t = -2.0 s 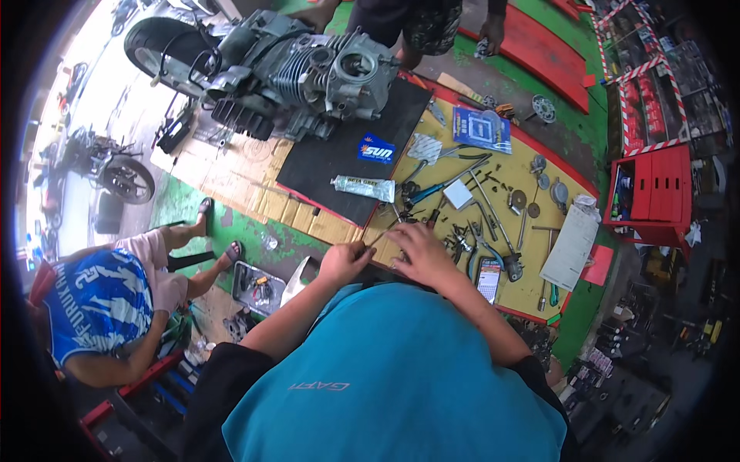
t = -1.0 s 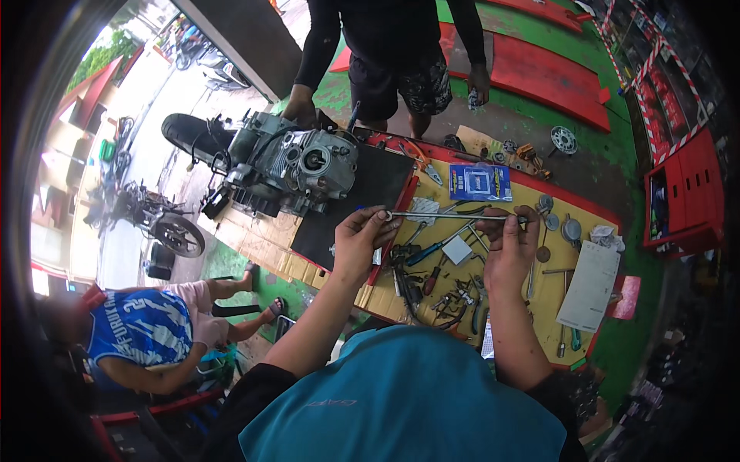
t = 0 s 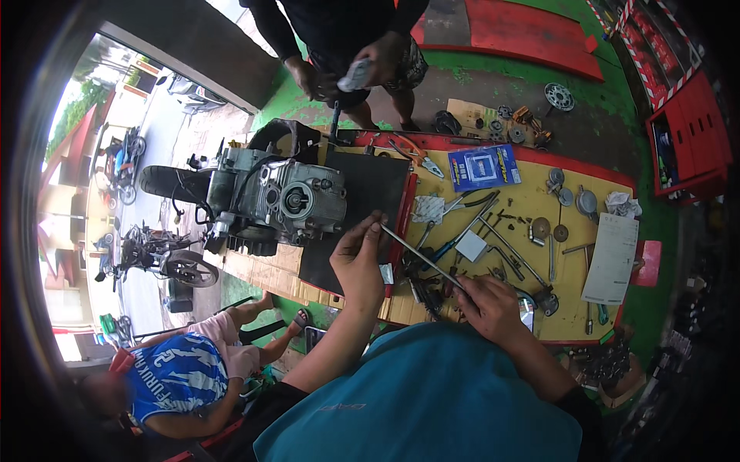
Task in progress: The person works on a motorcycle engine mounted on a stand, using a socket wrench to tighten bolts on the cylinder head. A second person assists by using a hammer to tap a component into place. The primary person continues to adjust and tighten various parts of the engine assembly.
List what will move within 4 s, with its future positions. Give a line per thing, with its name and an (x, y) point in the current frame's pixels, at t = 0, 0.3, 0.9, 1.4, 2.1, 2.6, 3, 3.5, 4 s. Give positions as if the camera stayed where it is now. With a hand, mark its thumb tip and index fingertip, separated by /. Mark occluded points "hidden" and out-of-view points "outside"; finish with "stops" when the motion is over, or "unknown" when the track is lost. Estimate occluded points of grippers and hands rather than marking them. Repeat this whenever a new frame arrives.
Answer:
long thin steel bolt: (423, 258) (401, 216) (392, 215) (396, 199) (363, 193) (367, 170) (377, 165) (387, 164) (372, 162)
left hand: (376, 229)/(377, 218) (422, 244)/(425, 231) (424, 250)/(423, 228) (419, 261)/(421, 241) (372, 282)/(374, 268) (356, 288)/(358, 276) (348, 291)/(350, 280) (327, 288)/(329, 278) (311, 286)/(314, 276)
right hand: (460, 294)/(461, 279) (436, 257)/(435, 239) (439, 239)/(436, 226) (438, 210)/(436, 194) (370, 202)/(380, 170) (370, 187)/(380, 201) (382, 180)/(387, 200) (386, 179)/(391, 188) (367, 174)/(379, 179)

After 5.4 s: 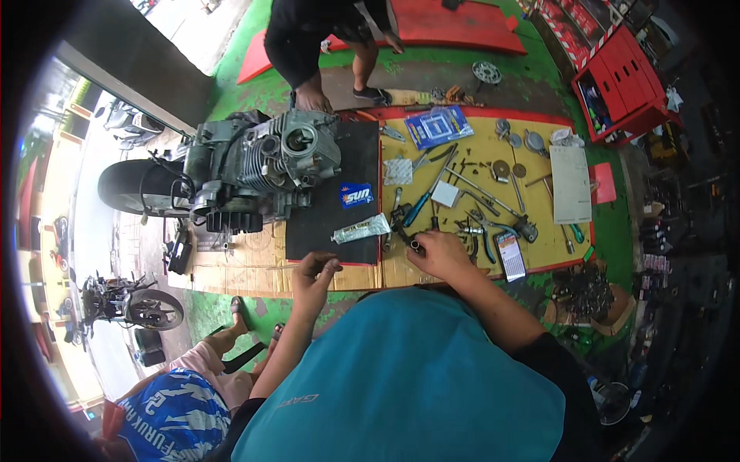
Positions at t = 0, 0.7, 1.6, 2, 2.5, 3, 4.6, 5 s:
chrome L-shaped socket wrench: (406, 238) (400, 164) (390, 128) stops
left hand: (336, 263)/(335, 260) (386, 150)/(389, 140) (373, 133)/(377, 122) (372, 137)/(375, 127) (374, 134)/(375, 127) (371, 131)/(374, 126) (364, 132)/(372, 130) (363, 133)/(368, 129)
right hand: (410, 251)/(423, 248) (422, 194)/(427, 166) (418, 130)/(417, 125) (413, 123)/(418, 131) (412, 114)/(422, 122) (403, 123)/(421, 133) (401, 114)/(417, 129) (425, 131)/(450, 143)

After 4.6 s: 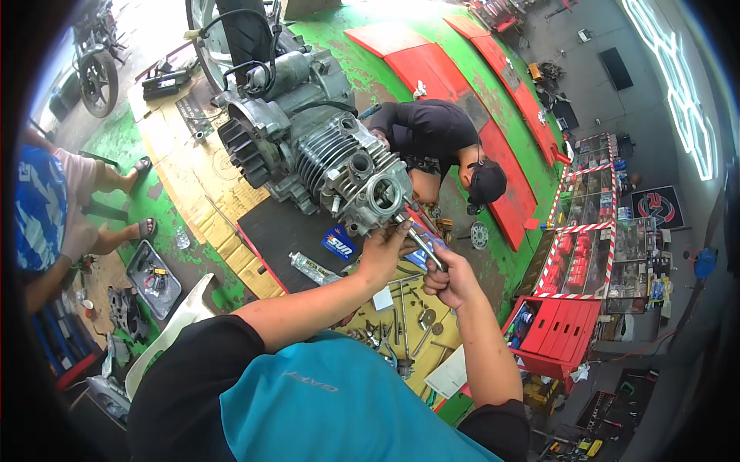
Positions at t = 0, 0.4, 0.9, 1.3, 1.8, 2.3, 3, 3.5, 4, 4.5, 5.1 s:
chrome L-shaped socket wrench: (421, 244) (422, 244) (420, 246) (420, 246) (412, 238) (415, 241) (419, 272) (433, 231) stops
left hand: (406, 221)/(409, 222) (405, 220)/(407, 218) (399, 221)/(402, 216) (397, 219)/(400, 215) (395, 219)/(398, 214) (392, 216)/(394, 211) (398, 245)/(398, 245) (403, 203)/(414, 197) (416, 212)/(414, 213) (427, 219)/(424, 214) (427, 215)/(428, 214)
right hand: (439, 241)/(435, 259) (437, 267)/(440, 289) (432, 262)/(445, 272) (435, 252)/(444, 259) (423, 250)/(424, 268) (434, 255)/(431, 288) (431, 291)/(445, 276) (442, 267)/(459, 250) (438, 272)/(462, 250) (458, 257)/(454, 260) (473, 253)/(469, 251)

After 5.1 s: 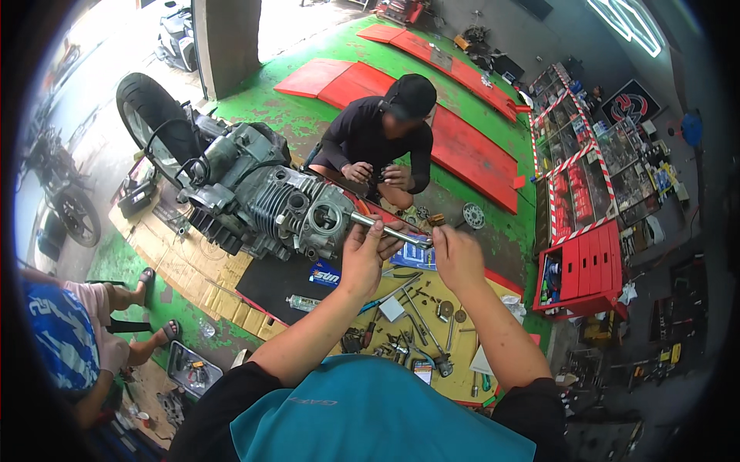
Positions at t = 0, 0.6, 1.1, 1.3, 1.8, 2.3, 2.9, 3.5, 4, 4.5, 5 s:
chrome L-shaped socket wrench: (395, 232) (397, 232) (401, 229) (397, 230) (395, 227) (397, 229) (386, 227) (398, 243) (421, 354) (443, 412) (432, 440)
left hand: (377, 221)/(380, 219) (374, 216)/(381, 214) (373, 215)/(383, 215) (373, 214)/(383, 215) (372, 215)/(383, 215) (371, 214)/(382, 214) (367, 214)/(377, 213) (376, 229)/(385, 231) (399, 356)/(409, 346) (404, 306)/(403, 300) (417, 303)/(418, 296)
right hand: (434, 234)/(433, 235) (425, 248)/(427, 252) (432, 230)/(439, 234) (411, 247)/(421, 239) (423, 236)/(430, 258) (424, 238)/(434, 239) (399, 243)/(411, 234) (410, 255)/(422, 241) (444, 349)/(433, 348) (455, 408)/(445, 409) (441, 434)/(431, 437)

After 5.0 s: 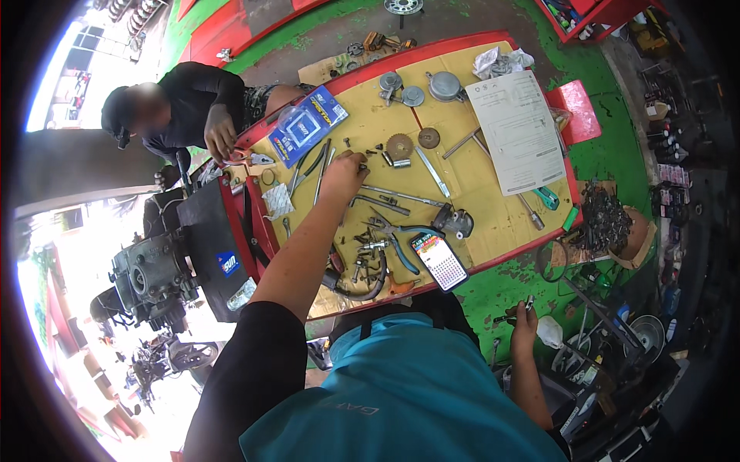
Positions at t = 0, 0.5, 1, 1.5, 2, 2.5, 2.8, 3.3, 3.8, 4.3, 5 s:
chrome L-shaped socket wrench: (516, 315) (516, 314) (490, 255) (245, 309) (230, 323) (222, 301) (212, 271) (213, 250) (214, 248) (216, 246) (212, 253)
small dark bolt: hidden hidden hidden (225, 295) (212, 304) (213, 284) (192, 273) (197, 259) (201, 256) hidden hidden
left hand: (366, 170)/(363, 160) (378, 153)/(381, 144) (332, 210)/(345, 210) (221, 301)/(229, 302) (211, 306)/(218, 309) (209, 285)/(217, 283) (199, 273)/(207, 264) (203, 263)/(208, 254) (200, 254)/(211, 250) (197, 261)/(199, 244) (195, 252)/(209, 250)
right hand: (523, 304)/(514, 310) (524, 303)/(516, 308) (504, 255)/(501, 244) (258, 323)/(274, 306) (235, 354)/(247, 331) (217, 333)/(223, 304) (209, 267)/(217, 266) (211, 225)/(213, 237) (233, 232)/(208, 236) (227, 207)/(230, 227) (232, 263)/(214, 247)

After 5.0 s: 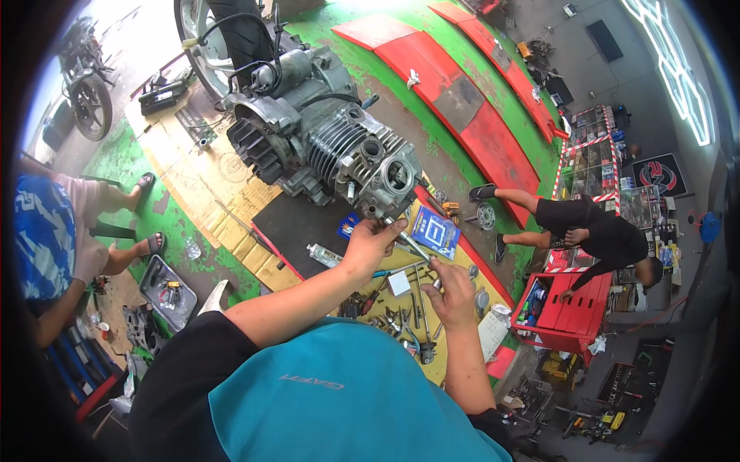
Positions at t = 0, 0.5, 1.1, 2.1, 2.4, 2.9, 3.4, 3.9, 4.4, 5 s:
chrome L-shaped socket wrench: (417, 248) (420, 248) (421, 248) (417, 246) (416, 250) (426, 244) (438, 290) (451, 280) (459, 276) (443, 266)
left hand: (402, 222)/(398, 231) (410, 232)/(406, 235) (408, 231)/(408, 234) (405, 233)/(407, 238) (405, 227)/(407, 231) (387, 259)/(400, 247) (385, 257)/(391, 248) (401, 260)/(405, 248) (407, 262)/(412, 248) (407, 233)/(413, 220)
right hand: (428, 277)/(435, 258) (437, 270)/(445, 255) (434, 270)/(442, 263) (439, 264)/(440, 264) (443, 263)/(436, 266) (459, 257)/(439, 262) (467, 296)/(461, 291) (486, 293)/(479, 287) (495, 287)/(492, 281) (455, 283)/(459, 272)

